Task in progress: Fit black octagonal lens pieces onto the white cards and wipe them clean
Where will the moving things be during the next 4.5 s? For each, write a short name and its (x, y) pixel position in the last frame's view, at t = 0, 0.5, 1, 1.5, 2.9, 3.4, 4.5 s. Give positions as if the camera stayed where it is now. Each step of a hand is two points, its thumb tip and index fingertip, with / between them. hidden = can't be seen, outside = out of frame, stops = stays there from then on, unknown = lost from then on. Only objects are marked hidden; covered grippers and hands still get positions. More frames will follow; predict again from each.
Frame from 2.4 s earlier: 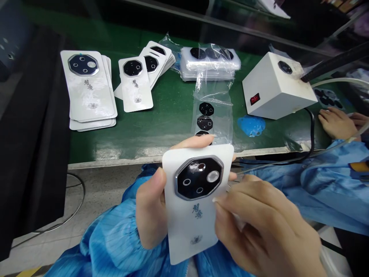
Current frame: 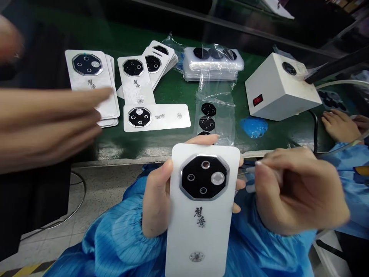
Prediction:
white card with octagonal camera frame: (201, 211) (200, 208) (201, 208) (201, 211) (202, 202) (180, 188) (185, 202)
small white wiping cloth: (276, 175) (281, 181) (286, 188) (267, 140) (254, 137) (236, 136) (238, 142)
left hand: (179, 153)/(215, 136) (175, 153)/(211, 138) (181, 160)/(219, 142) (180, 157)/(221, 143) (190, 160)/(232, 145) (164, 143)/(181, 126) (167, 152)/(200, 134)

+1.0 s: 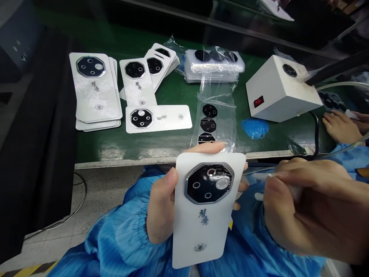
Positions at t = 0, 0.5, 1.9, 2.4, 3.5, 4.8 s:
white card with octagonal camera frame: (205, 209) (205, 212) (207, 204) (183, 189) (190, 203) (193, 210)
small white wiping cloth: (289, 190) (269, 142) (256, 139) (238, 137) (241, 142) (241, 142)
black octagonal lens piece: (207, 138) (207, 138) (207, 138) (207, 138) (204, 136) (217, 136)
left hand: (185, 162)/(223, 145) (184, 159)/(224, 145) (195, 162)/(236, 148) (167, 144)/(184, 128) (171, 153)/(203, 136) (170, 153)/(209, 137)
right hand: (266, 172)/(268, 182) (259, 132)/(261, 135) (246, 132)/(246, 134) (228, 132)/(228, 127) (211, 146)/(210, 135) (217, 149)/(223, 130)

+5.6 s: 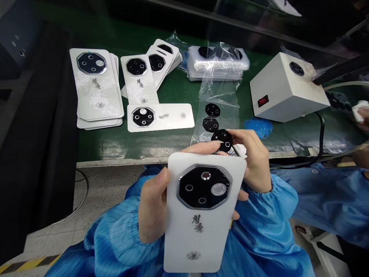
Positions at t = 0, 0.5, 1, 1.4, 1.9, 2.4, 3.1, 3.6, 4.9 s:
white card with octagonal camera frame: (200, 214) (200, 209) (196, 194) (210, 189) (208, 191) (208, 193) (210, 194) (221, 206) (223, 212)
black octagonal lens piece: (222, 141) (220, 141) (247, 138) (224, 164) (215, 167) (219, 169) (219, 171) (230, 177) (234, 186)
left hand: (178, 164)/(212, 144) (168, 156)/(207, 138) (181, 146)/(189, 133) (193, 148)/(210, 138) (201, 160)/(213, 142) (209, 173)/(217, 142) (209, 174)/(216, 145) (215, 181)/(219, 156) (224, 196)/(227, 164)
right hand: (218, 151)/(225, 131) (214, 150)/(221, 133) (229, 148)/(240, 131) (215, 179)/(225, 154) (208, 181)/(217, 156) (213, 181)/(217, 158) (213, 184)/(218, 158) (224, 191)/(229, 162) (230, 198)/(236, 168)

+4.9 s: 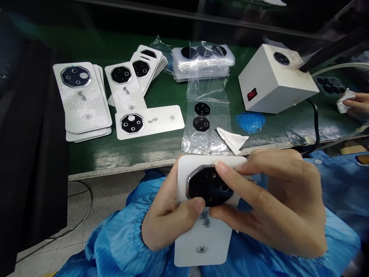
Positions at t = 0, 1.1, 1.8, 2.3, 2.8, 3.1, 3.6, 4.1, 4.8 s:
white card with octagonal camera frame: (206, 212) hidden hidden (216, 220) (217, 213) hidden (215, 208) (221, 201) (215, 196)
black octagonal lens piece: (210, 185) (212, 184) hidden (218, 186) (218, 180) (218, 180) (216, 175) (221, 176) (213, 155)
left hand: (207, 196)/(211, 163) (210, 185)/(213, 163) (219, 204)/(220, 159) (212, 203)/(208, 158) (217, 185)/(212, 155) (220, 199)/(214, 152) (214, 192)/(205, 156) (210, 189)/(201, 159) (198, 170)/(200, 182)
right hand: (216, 198)/(217, 166) (218, 196)/(219, 166) (223, 199)/(226, 166) (219, 201)/(223, 160) (219, 200)/(221, 157) (219, 201)/(222, 158) (216, 196)/(218, 155) (228, 169)/(237, 181) (213, 173)/(211, 174)

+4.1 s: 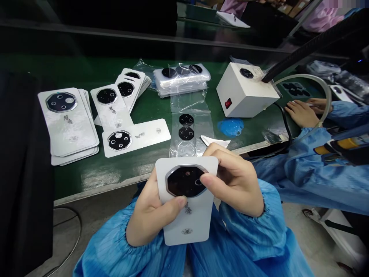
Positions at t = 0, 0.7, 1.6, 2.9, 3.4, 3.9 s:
white card with octagonal camera frame: (187, 202) (187, 199) (183, 195) hidden hidden (105, 106)
black octagonal lens piece: (187, 182) (185, 164) (181, 171) hidden hidden (98, 92)
white card with octagonal camera frame: (136, 137) (136, 137) (136, 137) hidden hidden (123, 145)
left hand: (189, 194)/(183, 168) (178, 179)/(182, 189) (172, 170)/(172, 193) unknown
right hand: (199, 174)/(209, 183) (190, 179)/(190, 180) (193, 167)/(194, 181) unknown

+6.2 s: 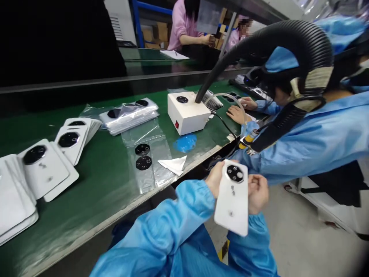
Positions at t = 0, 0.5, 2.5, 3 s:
small white wiping cloth: (174, 164) (170, 163) hidden (158, 224)
white card with octagonal camera frame: (232, 196) (133, 249) (97, 254) (101, 242)
left hand: (233, 158)/(242, 162) (106, 208)/(129, 187) (72, 223)/(103, 194) (79, 223)/(106, 195)

